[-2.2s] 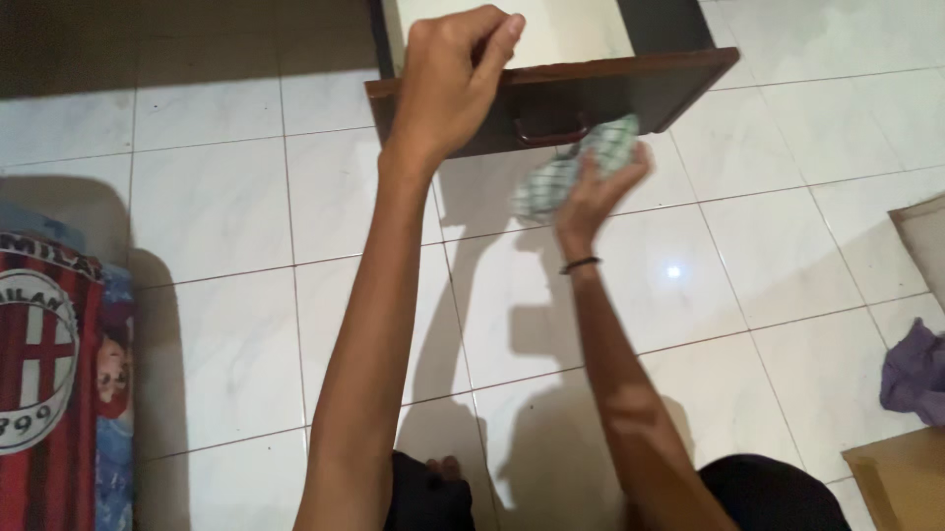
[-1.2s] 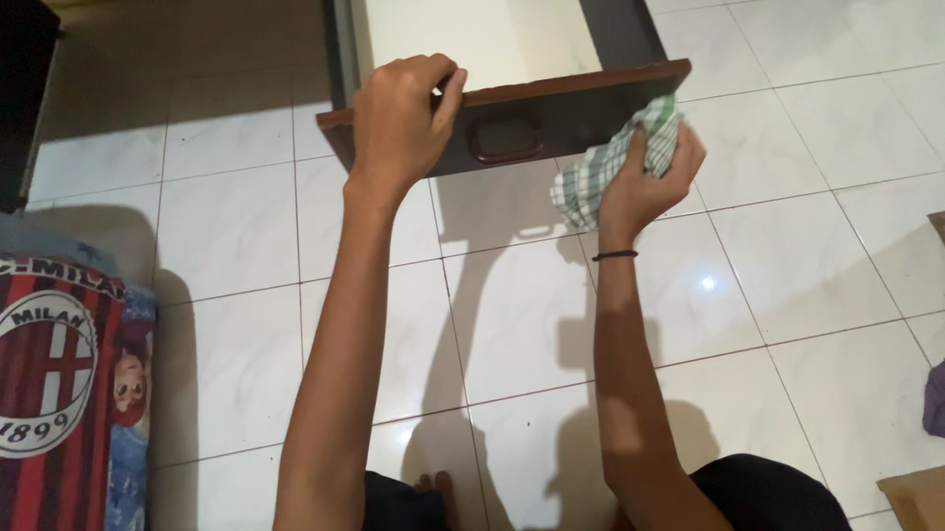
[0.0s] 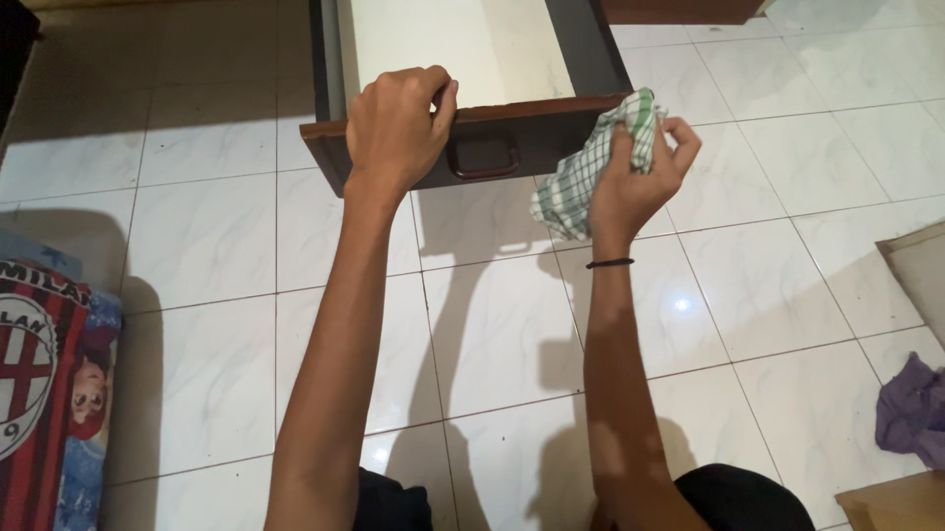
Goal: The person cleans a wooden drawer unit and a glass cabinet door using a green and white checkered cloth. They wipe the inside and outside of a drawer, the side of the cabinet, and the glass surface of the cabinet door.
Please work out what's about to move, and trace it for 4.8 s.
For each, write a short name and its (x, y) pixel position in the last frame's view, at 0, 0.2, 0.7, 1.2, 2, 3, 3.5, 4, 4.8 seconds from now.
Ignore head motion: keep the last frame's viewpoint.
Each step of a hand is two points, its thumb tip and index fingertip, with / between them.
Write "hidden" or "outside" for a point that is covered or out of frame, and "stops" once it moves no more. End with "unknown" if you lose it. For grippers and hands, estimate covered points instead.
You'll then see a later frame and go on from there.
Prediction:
green and white checkered cloth: (594, 165) (565, 211) (637, 150) (575, 203) (619, 173) (451, 185) (584, 224) (399, 210) (620, 138)
dark wooden drawer with cream bottom: (465, 66) (468, 69) (449, 57) (455, 57) (430, 69) (430, 69) (430, 69) (437, 51) (444, 54)
left hand: (449, 84)/(441, 101) (449, 84)/(439, 102) (442, 78)/(428, 101) (438, 83)/(431, 99) (364, 58)/(368, 61) (314, 60)/(316, 69) (351, 78)/(350, 85) (386, 82)/(380, 101) (380, 84)/(381, 87)
right hand: (619, 135)/(629, 121) (590, 173)/(601, 169) (686, 134)/(705, 115) (628, 155)/(614, 140) (602, 172)/(626, 154) (410, 200)/(387, 192) (616, 203)/(636, 203) (397, 232)/(407, 199) (576, 120)/(605, 89)

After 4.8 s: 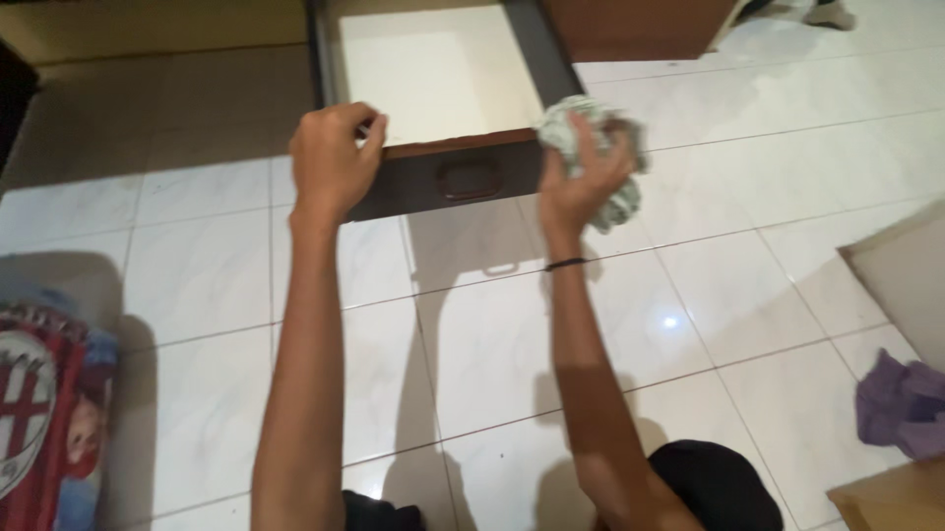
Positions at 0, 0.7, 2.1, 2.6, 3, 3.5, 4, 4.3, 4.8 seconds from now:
green and white checkered cloth: (594, 155) (592, 83) (563, 47) (557, 27) (558, 28) (577, 78) (560, 34) (580, 58) (627, 158)
dark wooden drawer with cream bottom: (440, 89) (446, 76) outside outside outside outside (494, 13) outside outside
left hand: (381, 117)/(380, 119) (424, 124)/(405, 138) (463, 137)/(448, 143) (473, 151)/(455, 162) (469, 143)/(453, 156) (463, 128)/(452, 141) (457, 168)/(454, 174) (474, 159)/(464, 161) (476, 144)/(467, 150)
right hand: (554, 142)/(577, 113) (567, 103)/(580, 60) (550, 40)/(539, 27) (548, 12)/(535, 2) (545, 21)/outside (565, 69)/(549, 50) (552, 14)/outside (577, 58)/(567, 56) (620, 140)/(606, 149)

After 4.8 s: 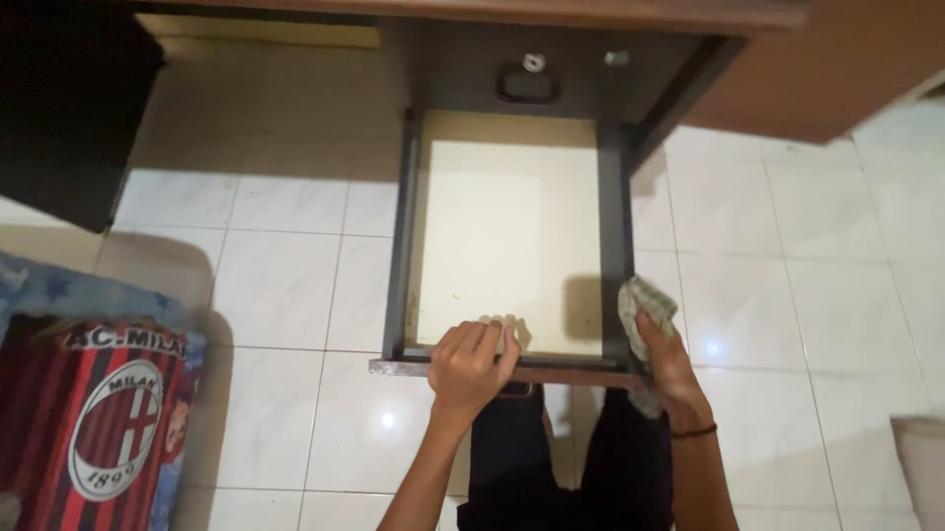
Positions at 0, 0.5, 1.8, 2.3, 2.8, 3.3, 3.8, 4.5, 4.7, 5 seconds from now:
green and white checkered cloth: (645, 322) (590, 223) (619, 228) (730, 157) (662, 166) (680, 72) outside outside (690, 5) outside
dark wooden drawer with cream bottom: (511, 251) (502, 231) (500, 251) (465, 212) (472, 144) (474, 128) hidden hidden hidden hidden
left hand: (505, 326)/(497, 329) (581, 329)/(576, 325) (501, 365)/(455, 366) (455, 281)/(438, 273) (498, 142)/(460, 151) (500, 125)/(467, 130) (565, 148)/(539, 144) (579, 169)/(554, 152) (597, 173)/(575, 163) (714, 111)/(688, 116)
right hand: (642, 311)/(632, 299) (588, 244)/(577, 212) (605, 223)/(595, 205) (731, 123)/(733, 80) (667, 113)/(645, 118) (715, 13)/(694, 17) outside (722, 11)/outside (669, 55)/outside outside

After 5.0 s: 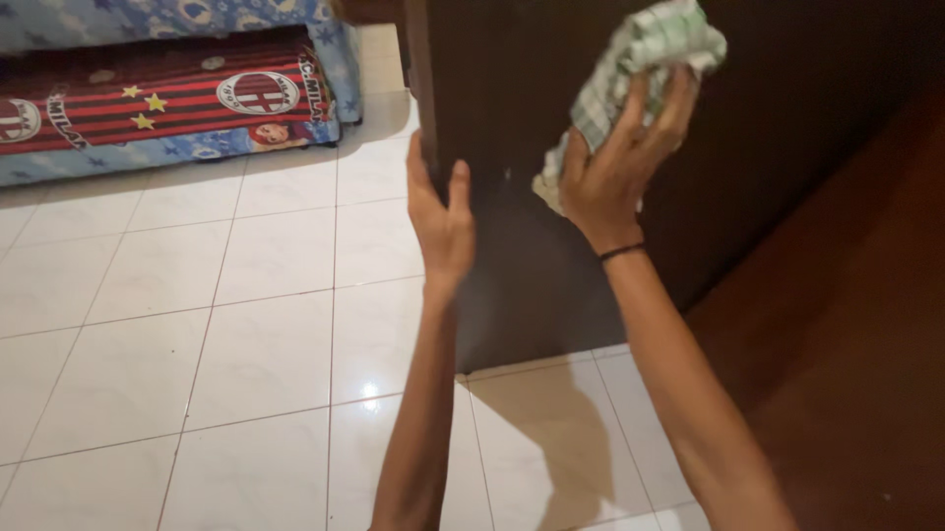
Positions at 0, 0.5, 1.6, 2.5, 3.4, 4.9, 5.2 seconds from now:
green and white checkered cloth: (632, 91) (606, 125) (517, 121) (560, 227) (593, 156) (731, 270) (756, 269)
left hand: (450, 164)/(421, 129) (442, 179)/(431, 132) (415, 173)/(445, 144) (439, 169)/(445, 141) (445, 170)/(445, 149) (522, 183)/(468, 131) (523, 187)/(475, 131)
right hand: (574, 127)/(632, 81) (556, 157)/(572, 110) (469, 164)/(506, 118) (527, 251)/(545, 212) (550, 192)/(575, 145) (743, 265)/(764, 248) (774, 268)/(805, 250)

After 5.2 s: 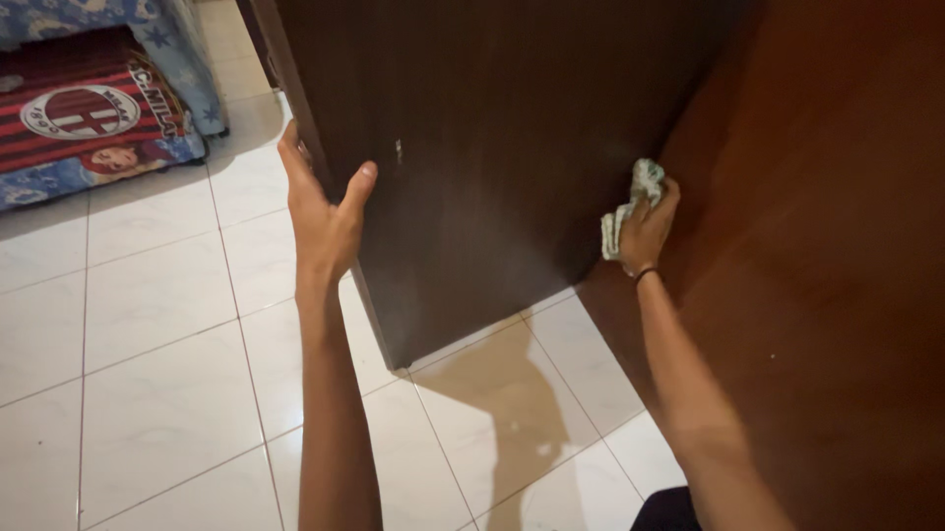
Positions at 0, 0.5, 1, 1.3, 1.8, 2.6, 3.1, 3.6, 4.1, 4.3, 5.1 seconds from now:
green and white checkered cloth: (632, 207) (656, 240) (669, 238) (657, 244) (666, 236) (558, 77) (687, 40) (718, 15) (721, 26) (738, 27) (689, 124)
left hand: (372, 169)/(302, 116) (380, 176)/(304, 117) (375, 181)/(308, 121) (368, 180)/(309, 120) (360, 177)/(302, 122) (346, 165)/(275, 144) (384, 157)/(343, 122) (405, 160)/(350, 121) (398, 163)/(332, 134) (398, 168)/(347, 128) (393, 167)/(338, 144)
right hand: (646, 202)/(667, 180) (679, 222)/(704, 205) (709, 216)/(713, 206) (671, 233)/(717, 201) (690, 214)/(715, 199) (541, 60)/outside (657, 40)/outside (685, 48)/outside (704, 32)/outside (711, 43)/outside (666, 151)/(699, 109)

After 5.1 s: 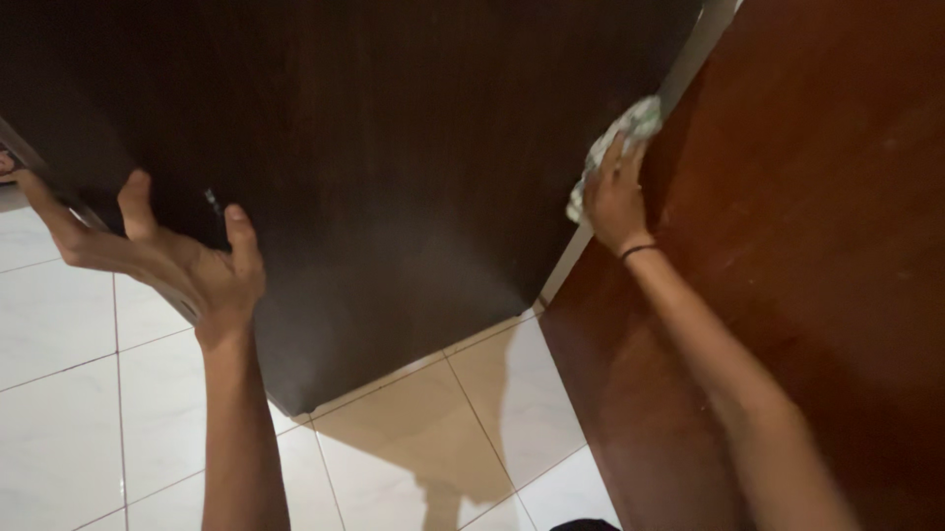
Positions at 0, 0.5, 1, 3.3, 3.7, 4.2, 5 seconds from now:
green and white checkered cloth: (613, 155) (579, 173) (482, 94) hidden (274, 303) (263, 234) (455, 226)
left hand: (236, 215)/(122, 204) (227, 215)/(145, 178) (180, 225)/(64, 197) outside outside (24, 245)/outside (74, 249)/(24, 214)
right hand: (591, 181)/(622, 140) (574, 181)/(602, 148) (462, 134)/(465, 83) unknown

